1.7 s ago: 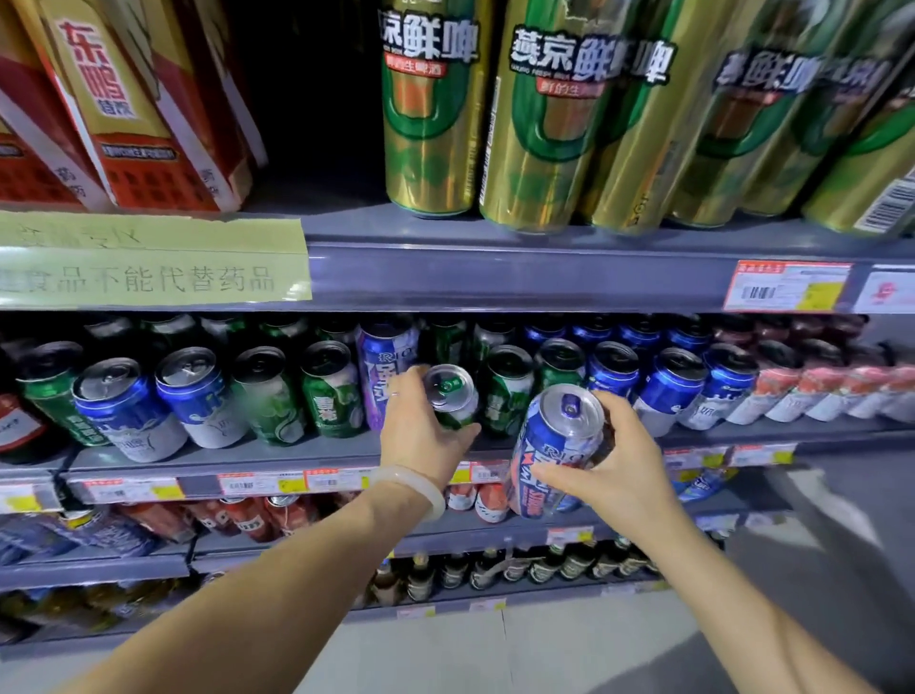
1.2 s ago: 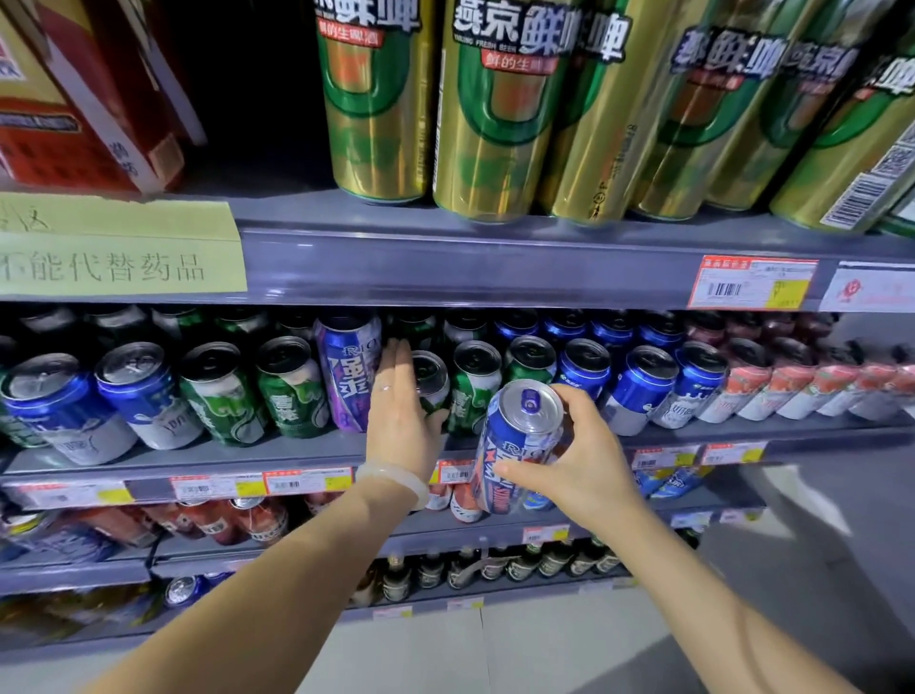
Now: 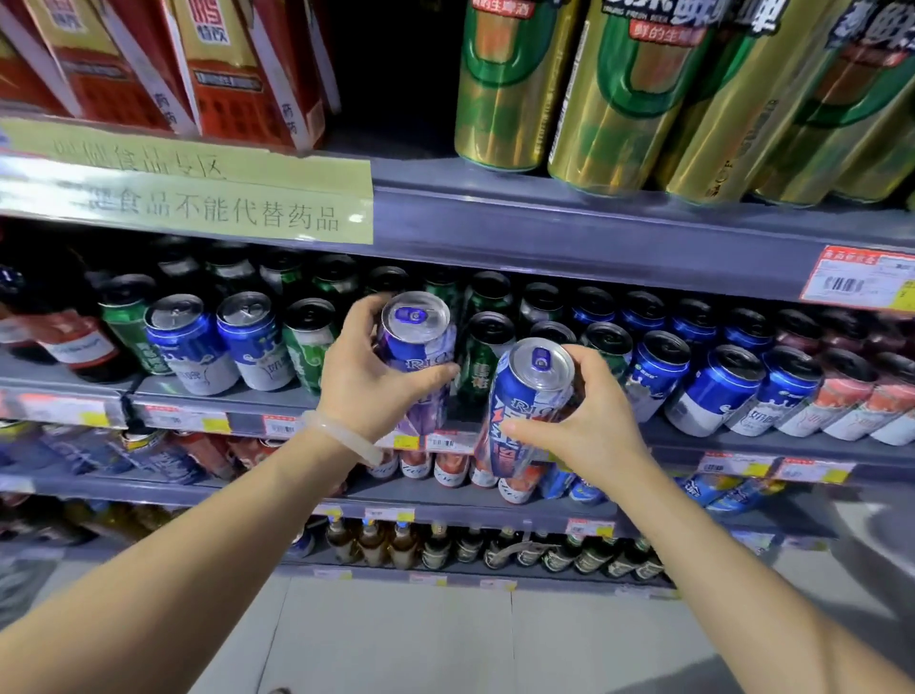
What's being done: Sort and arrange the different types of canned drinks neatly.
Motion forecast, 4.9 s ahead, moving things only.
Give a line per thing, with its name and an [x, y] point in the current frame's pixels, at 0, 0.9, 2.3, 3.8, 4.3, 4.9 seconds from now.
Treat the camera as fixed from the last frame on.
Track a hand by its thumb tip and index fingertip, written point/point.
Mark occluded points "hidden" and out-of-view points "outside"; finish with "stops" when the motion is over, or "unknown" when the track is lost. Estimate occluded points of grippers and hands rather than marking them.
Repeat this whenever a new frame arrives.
tall blue and pink can: [526, 411] outside outside outside outside outside
tall blue and purple can: [417, 358] outside outside outside stops
left hand: [455, 369]/[402, 301] outside outside outside outside outside
right hand: [501, 427]/[537, 355] outside outside outside outside outside

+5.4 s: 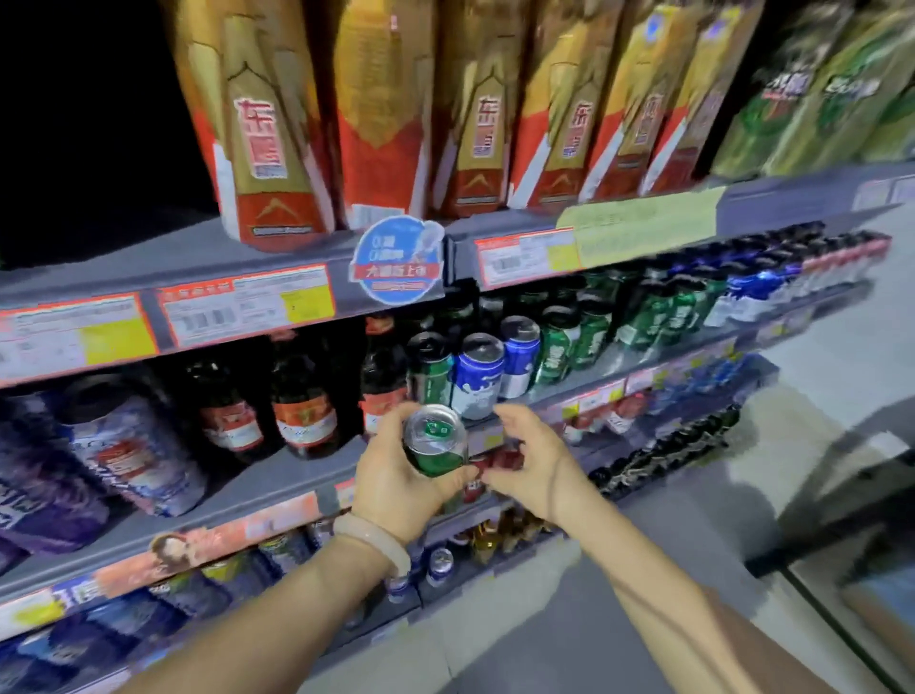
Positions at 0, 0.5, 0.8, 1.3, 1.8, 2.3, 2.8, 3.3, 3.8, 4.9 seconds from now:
green beer can with green tab: [436, 444] [487, 412] [511, 403] [545, 340] [515, 350] stops
blue and white beer can: [518, 356] [513, 355] [522, 356] [639, 360] [634, 348] [664, 354] [765, 332] [770, 307] [757, 294] [701, 296]
green and white beer can: hidden [640, 320] [640, 320] [640, 320] [640, 320] [640, 320] [635, 331] [629, 343] stops
left hand: [477, 469]/[432, 412] [528, 424]/[474, 382] [545, 420]/[504, 374] [573, 350]/[523, 319] [540, 355]/[490, 318] [653, 374]/[634, 325] [722, 308]/[704, 267] [710, 308]/[696, 263] [709, 309]/[693, 265] [703, 314]/[675, 263]
right hand: [476, 471]/[489, 405] [516, 378]/[505, 311] [530, 376]/[518, 330] [637, 385]/[637, 322] [641, 371]/[626, 314] [672, 374]/[652, 317] [768, 352]/[759, 301] [775, 326]/[769, 279] [768, 313]/[757, 275] [708, 312]/[689, 258]

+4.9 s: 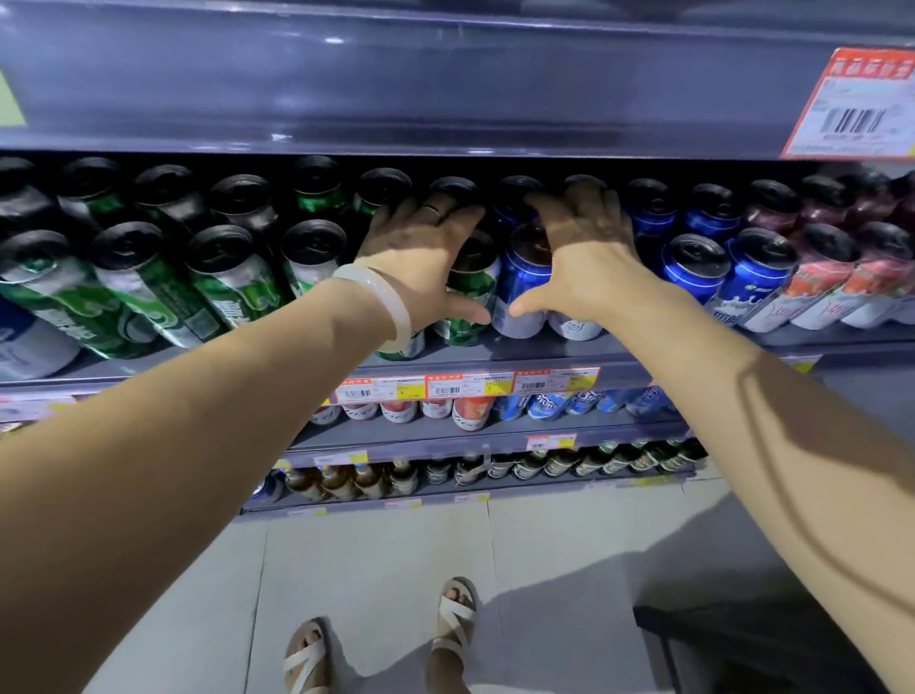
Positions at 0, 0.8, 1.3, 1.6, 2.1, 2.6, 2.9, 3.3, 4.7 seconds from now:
blue and white beer can: [26, 341] [26, 341] [26, 341] [26, 341] [13, 318] [39, 333] [352, 349] [619, 367] [524, 321]
green and white beer can: [400, 332] [391, 309] [385, 291] [385, 291] [385, 291] [385, 291] [385, 291] [385, 291] hidden
green beer can: [469, 286] [461, 282] [461, 282] [461, 282] [461, 282] [461, 282] [461, 282] [461, 282] [449, 292]
left hand: [486, 315]/[477, 203] [179, 367]/[132, 238] [9, 382]/outside outside outside [25, 411]/outside [321, 434]/[305, 281] [634, 439]/[632, 335] [458, 309]/[459, 214]
right hand: [510, 312]/[528, 201] [219, 352]/[219, 249] [117, 360]/[108, 251] [90, 354]/[91, 257] outside outside [297, 398]/[339, 283] [624, 419]/[666, 314] [506, 358]/[529, 261]

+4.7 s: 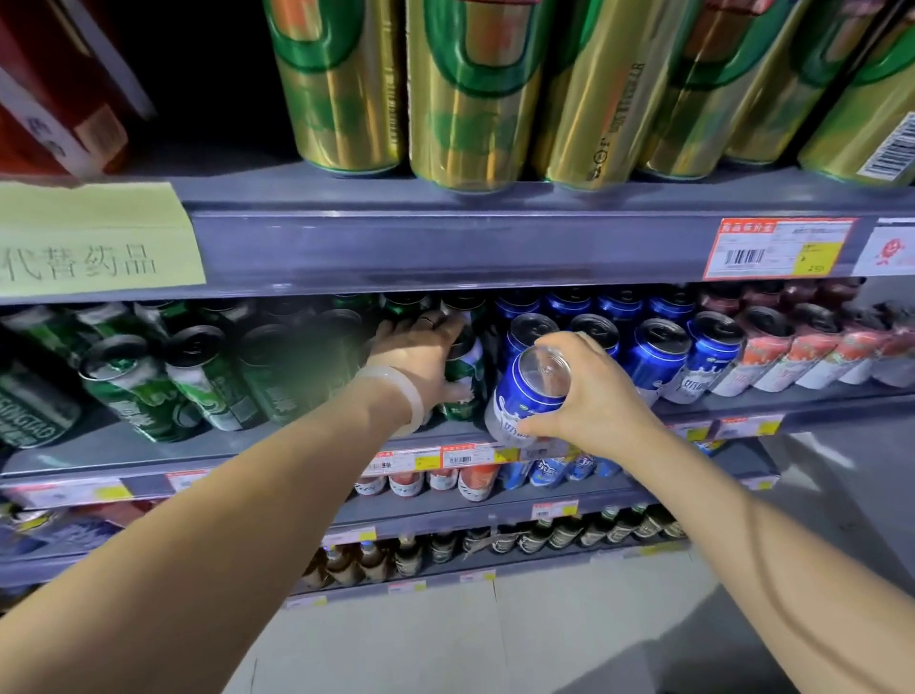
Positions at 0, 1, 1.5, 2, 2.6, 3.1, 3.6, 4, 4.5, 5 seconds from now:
green and white beer can: [336, 351] [355, 394] [349, 386] [346, 387] [336, 378] [336, 378] [336, 378] [336, 378] [336, 378] [328, 379]
green beer can with green tab: [136, 386] [136, 386] [136, 386] [136, 386] [136, 386] [136, 386] [133, 410] [97, 408] [59, 386] [59, 386]
blue and white beer can: [526, 395] [560, 405] [513, 397] [554, 402] [456, 397] [352, 408] [338, 409] [334, 411] [334, 410] [365, 417]
green and white beer can: [210, 376] [210, 376] [210, 376] [210, 376] [210, 376] [211, 398] [200, 378] [200, 378] [155, 397] [130, 374]
green beer can: [272, 372] [272, 372] [272, 372] [274, 377] [278, 383] [275, 381] [275, 381] [275, 381] [275, 381] [283, 410]
green and white beer can: hidden [405, 380] [402, 358] stops
green beer can: [462, 372] [462, 350] stops
left hand: [469, 386]/[467, 308] [422, 405]/[405, 303] [382, 377]/[356, 323] [381, 389]/[366, 326] [311, 413]/[270, 318] [267, 410]/[239, 315] [203, 410]/[185, 325] [168, 413]/[133, 312] [209, 403]/[194, 313] [351, 398]/[345, 319]
right hand: [515, 427]/[528, 346] [550, 435]/[559, 356] [500, 427]/[514, 350] [534, 431]/[547, 354] [451, 432]/[455, 345] [360, 444]/[368, 349] [349, 444]/[363, 356] [348, 445]/[359, 354] [350, 444]/[364, 353] [382, 449]/[393, 357]

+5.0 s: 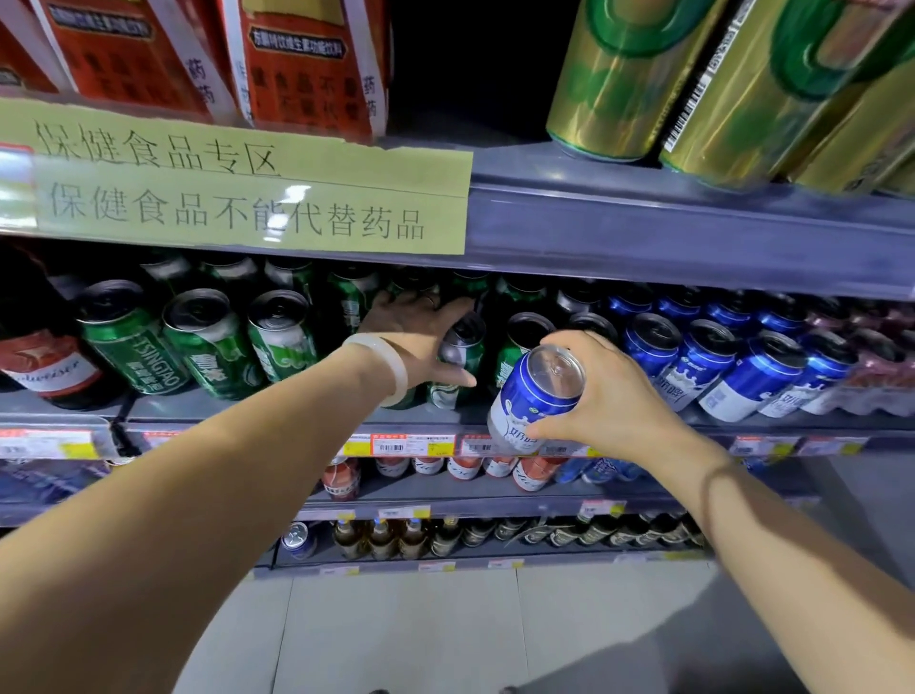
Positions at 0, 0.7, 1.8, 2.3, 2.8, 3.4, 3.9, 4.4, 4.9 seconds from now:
green and white beer can: [457, 358] [406, 333] [406, 333] [406, 333] [394, 342] [380, 353] [386, 355] [342, 374] [190, 372]
blue and white beer can: [535, 399] [613, 414] [586, 355] [583, 357] [576, 358] [576, 358] [576, 358] [576, 358] hidden
green and white beer can: [283, 338] [283, 338] [283, 338] [283, 338] [283, 338] [272, 322] [263, 309] [199, 325] [110, 346]
green beer can: [405, 384] [330, 347] [330, 347] [330, 347] [330, 347] [333, 359] [342, 344] [334, 339] [334, 339]
green and white beer can: [522, 348] [522, 381] [456, 388] [455, 383] stops
green beer can: [589, 331] [589, 331] [523, 358] [530, 355] [527, 345] [527, 345] [527, 345] [527, 345] hidden
left hand: [477, 379]/[468, 301] [578, 390]/[560, 292] [534, 377]/[526, 297] [547, 372]/[526, 297] [452, 382]/[435, 279] [335, 367]/[321, 290] [323, 343]/[322, 279] [320, 356]/[296, 279] outside
right hand: [524, 432]/[534, 343] [601, 451]/[605, 364] [573, 384]/[581, 312] [565, 379]/[584, 317] [515, 374]/[541, 310] [347, 365]/[375, 279] [398, 368]/[367, 293] [311, 357]/[341, 279] outside

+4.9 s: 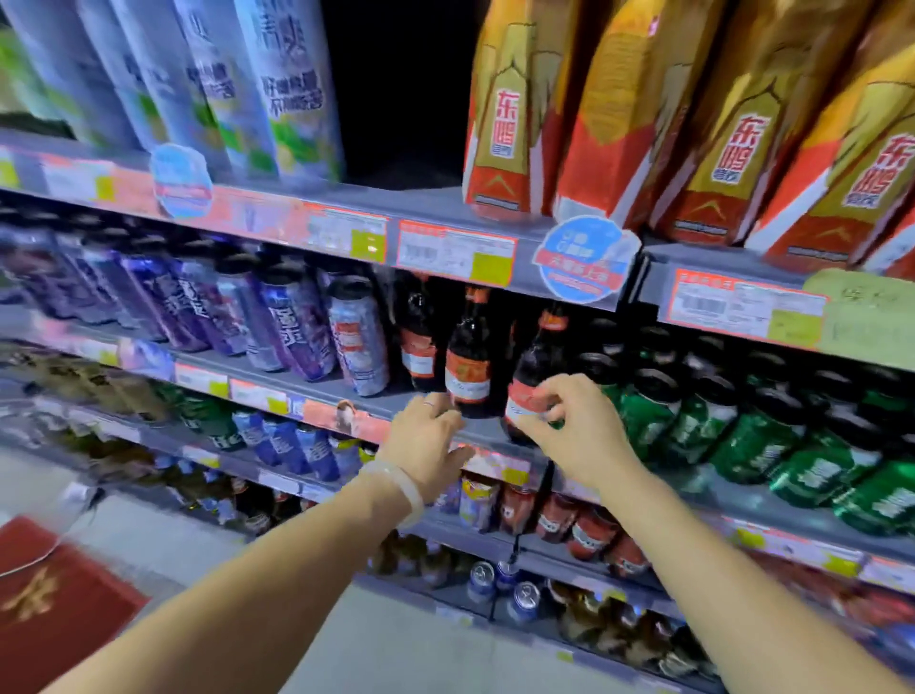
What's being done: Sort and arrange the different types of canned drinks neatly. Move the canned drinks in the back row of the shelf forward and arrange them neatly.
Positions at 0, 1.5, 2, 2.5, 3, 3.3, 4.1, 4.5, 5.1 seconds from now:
tall blue and pink can: [359, 336] [335, 331] [331, 334] [325, 334] [291, 335] [291, 335] [291, 335] [291, 335] [308, 327]
left hand: [472, 441]/[460, 416] [305, 321]/[330, 273] [300, 326]/[324, 270] [295, 291]/[307, 267] [260, 292]/[266, 264] [264, 287]/[262, 282] [265, 305]/[283, 268] [276, 299]/[283, 263] [266, 317]/[280, 249]
right hand: [515, 416]/[529, 392] [320, 328]/[359, 285] [328, 337]/[361, 278] [330, 338]/[358, 272] [281, 306]/[312, 275] [284, 305]/[313, 277] [286, 311]/[312, 273] [284, 310]/[309, 274] [314, 342]/[373, 280]

